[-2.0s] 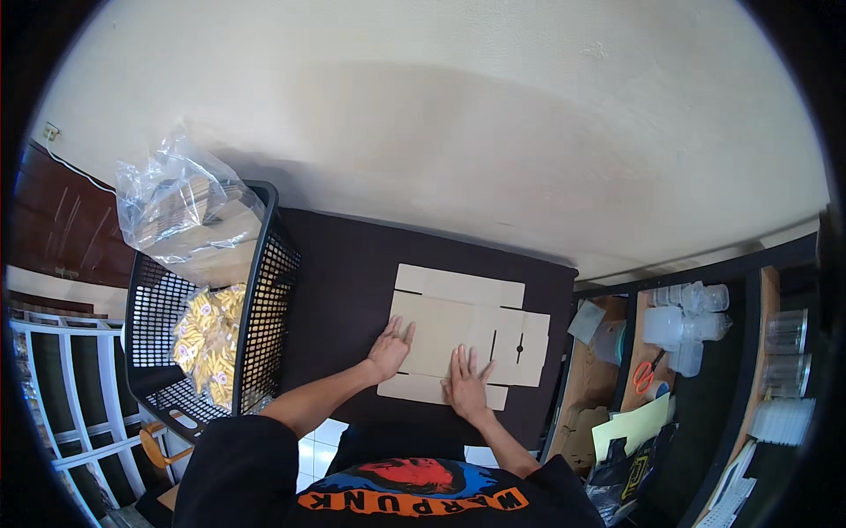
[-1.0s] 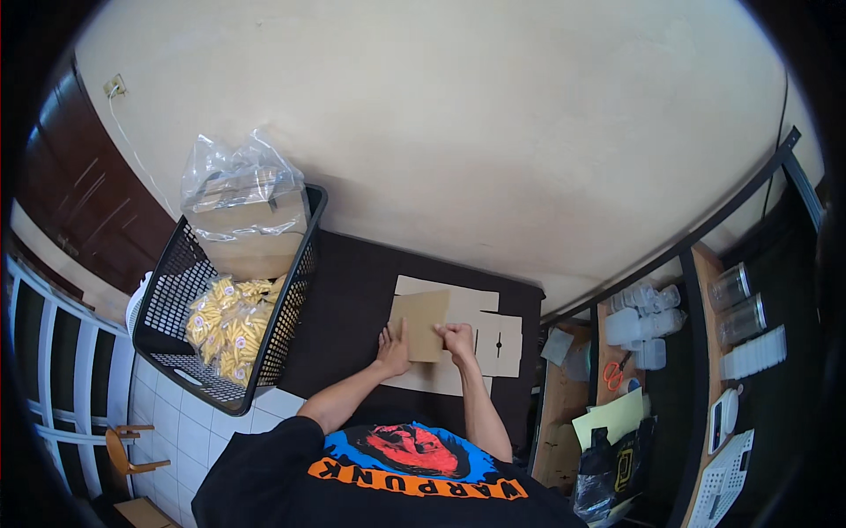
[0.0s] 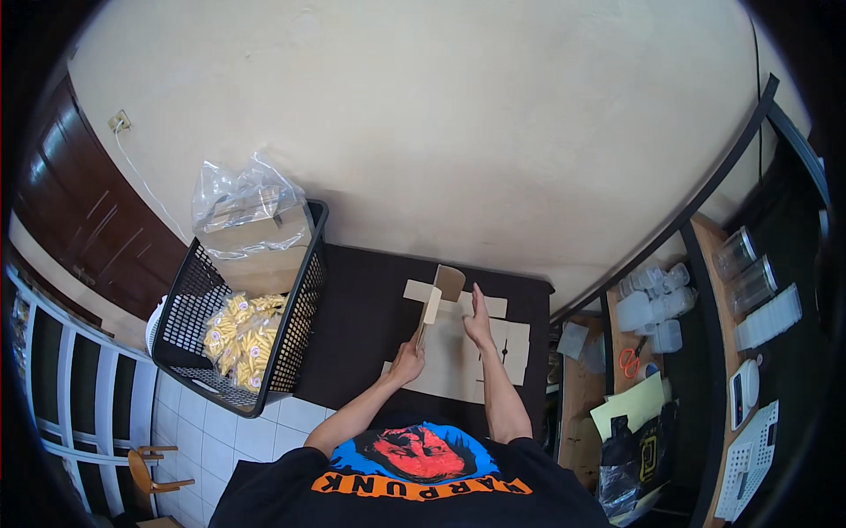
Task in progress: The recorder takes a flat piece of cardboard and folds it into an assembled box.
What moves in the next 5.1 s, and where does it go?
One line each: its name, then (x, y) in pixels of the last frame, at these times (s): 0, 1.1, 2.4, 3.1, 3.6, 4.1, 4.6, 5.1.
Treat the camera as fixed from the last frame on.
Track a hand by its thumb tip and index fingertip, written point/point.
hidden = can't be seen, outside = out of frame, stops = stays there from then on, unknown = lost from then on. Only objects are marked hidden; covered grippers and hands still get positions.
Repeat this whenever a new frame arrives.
brown die-cut cardboard box blank: (455, 339) (467, 331) (476, 329) (461, 316) (461, 312) (463, 312) (460, 316) (464, 311)
left hand: (424, 346)/(421, 334) (454, 356)/(469, 325) (483, 360)/(489, 329) (434, 341)/(451, 306) (432, 334)/(455, 290) (450, 341)/(468, 292) (423, 336)/(441, 288) (424, 323)/(444, 286)
right hand: (464, 317)/(473, 291) (487, 331)/(478, 324) (506, 345)/(519, 346) (477, 352)/(495, 323) (484, 348)/(496, 305) (465, 341)/(473, 295) (499, 351)/(498, 304) (502, 325)/(497, 303)

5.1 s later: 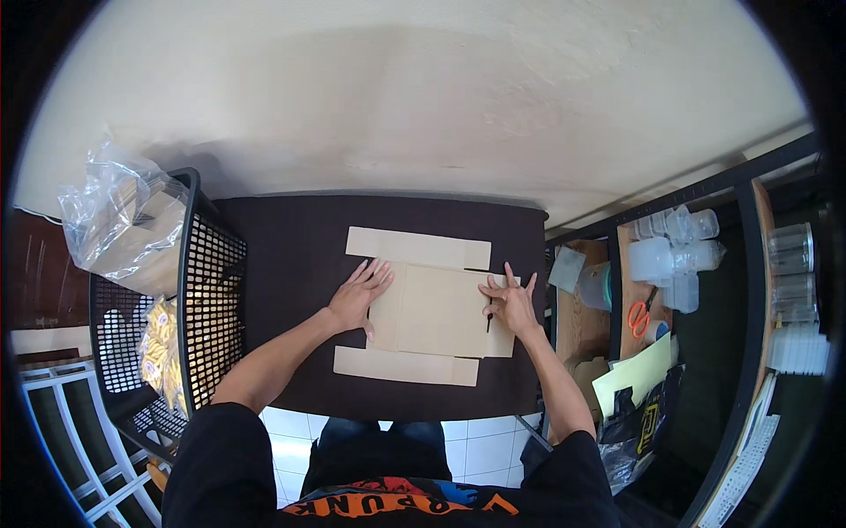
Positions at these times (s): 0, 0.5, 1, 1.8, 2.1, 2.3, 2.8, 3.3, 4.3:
brown die-cut cardboard box blank: (428, 308) (412, 316) (415, 317) (429, 319) (424, 321) (427, 326) (407, 352) (420, 368) (370, 369)
left hand: (368, 336)/(391, 273) (363, 344)/(386, 283) (360, 343)/(383, 280) (429, 370)/(454, 295) (388, 363)/(378, 288) (393, 365)/(371, 318) (371, 418)/(346, 392) (346, 423)/(312, 399) (339, 420)/(327, 399)
right hand: (488, 320)/(480, 286) (425, 327)/(425, 280) (413, 366)/(406, 289) (473, 372)/(474, 293) (480, 372)/(473, 298) (481, 378)/(481, 310) (469, 395)/(478, 334) (468, 399)/(492, 382) (422, 440)/(425, 413)

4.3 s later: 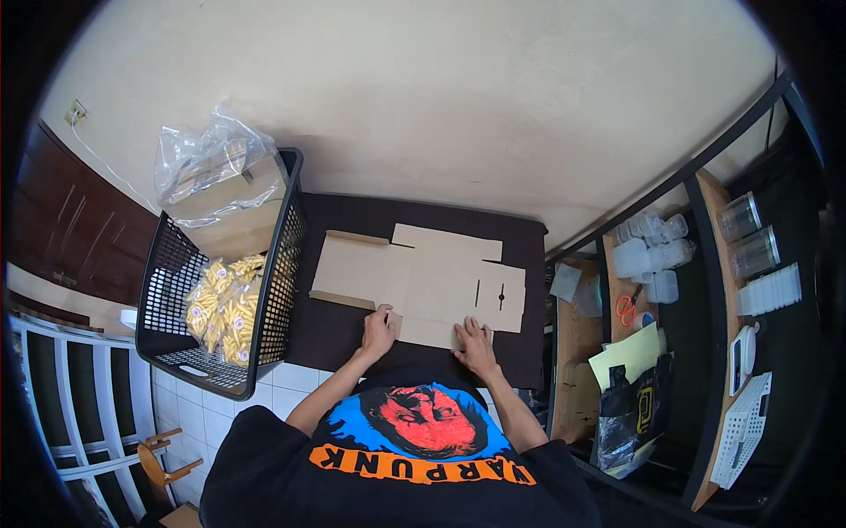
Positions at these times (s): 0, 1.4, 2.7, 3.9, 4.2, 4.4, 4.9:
brown die-cut cardboard box blank: (424, 284) (421, 258) (435, 268) (432, 272) (418, 265) (411, 258) (410, 261)
left hand: (395, 324)/(390, 305) (429, 307)/(410, 275) (430, 317)/(413, 277) (425, 310)/(424, 287) (407, 254)/(398, 249) (392, 241)/(385, 244) (392, 245)/(385, 234)
right hand: (455, 352)/(459, 324) (455, 300)/(473, 267) (470, 318)/(503, 297) (481, 297)/(482, 289) (495, 253)/(504, 245) (468, 247)/(471, 225) (460, 250)/(456, 236)

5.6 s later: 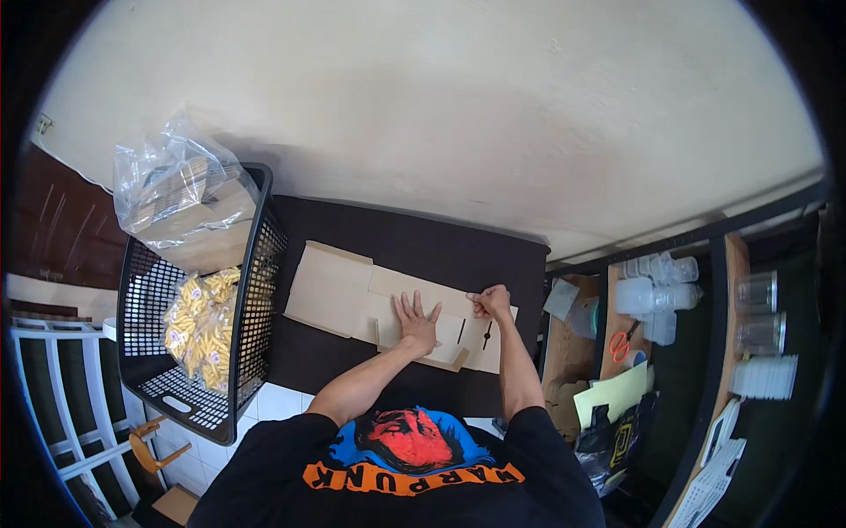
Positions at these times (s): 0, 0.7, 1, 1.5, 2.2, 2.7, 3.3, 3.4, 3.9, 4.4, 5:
brown die-cut cardboard box blank: (403, 310) (402, 291) (402, 296) (411, 304) (414, 327) (416, 324) (408, 322) (403, 320) (410, 319) (404, 321) (403, 327)
left hand: (442, 344)/(442, 305) (434, 320)/(446, 294) (433, 327)/(443, 302) (437, 350)/(450, 299) (410, 296)/(410, 284) (424, 283)/(425, 286) (413, 285)/(417, 285) (410, 285)/(413, 287) (418, 285)/(394, 304) (416, 286)/(404, 309) (416, 303)/(410, 281)
right hand: (472, 297)/(481, 305) (417, 260)/(429, 259) (412, 263)/(425, 262) (480, 300)/(494, 305) (489, 326)/(492, 317) (474, 319)/(479, 300) (485, 306)/(481, 305) (481, 315)/(489, 314) (437, 380)/(431, 352) (430, 368)/(397, 342) (428, 367)/(413, 355)

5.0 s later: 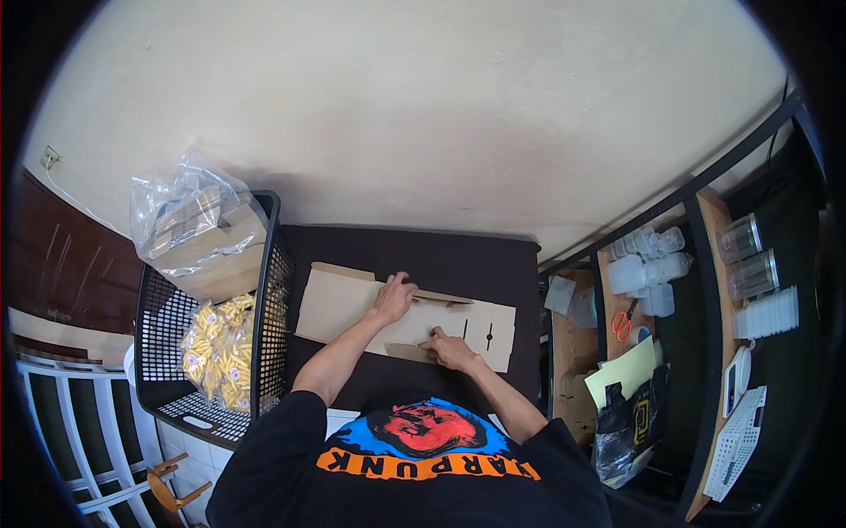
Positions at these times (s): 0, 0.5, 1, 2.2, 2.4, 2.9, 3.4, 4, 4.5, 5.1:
left hand: (416, 298)/(408, 279) (397, 339)/(421, 286) (403, 339)/(430, 289) (397, 332)/(423, 284) (396, 330)/(420, 286) (392, 335)/(416, 287) (392, 342)/(413, 291) (393, 335)/(413, 288) (410, 311)/(413, 296) (411, 347)/(413, 295)
right hand: (435, 355)/(420, 346) (436, 347)/(456, 315) (445, 343)/(462, 302) (448, 315)/(453, 281) (454, 303)/(456, 287) (456, 285)/(452, 273) (459, 283)/(452, 268) (449, 290)/(449, 283) (455, 300)/(455, 295) (450, 362)/(459, 307)

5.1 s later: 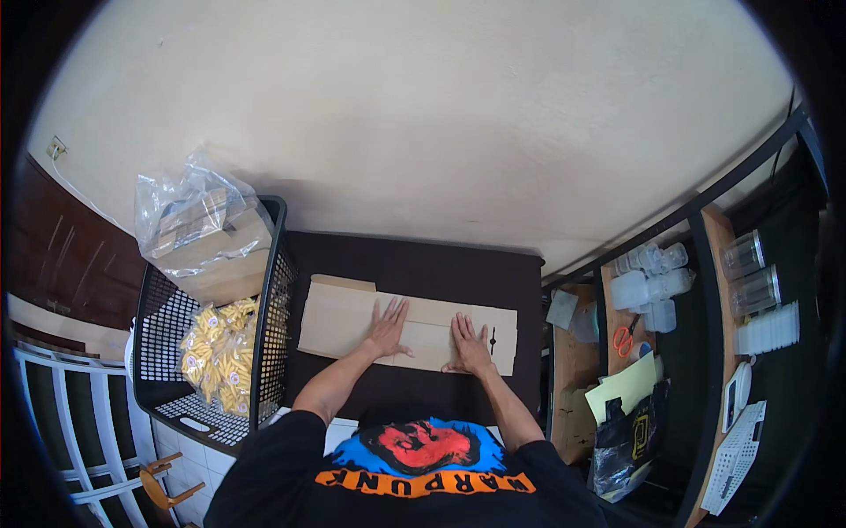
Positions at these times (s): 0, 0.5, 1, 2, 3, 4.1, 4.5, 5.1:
brown die-cut cardboard box blank: (408, 327) (415, 299) (415, 304) (412, 300) (389, 298) (412, 306) (419, 325) (431, 349)
left hand: (409, 357)/(412, 305) (398, 339)/(413, 284) (403, 338)/(415, 288) (433, 343)/(442, 287) unknown
right hand: (448, 373)/(458, 319) (461, 347)/(455, 301) (458, 346)/(454, 301) (438, 343)/(448, 290) (429, 340)/(425, 296) (456, 346)/(462, 309) (465, 364)/(484, 329) (545, 396)/(558, 393)

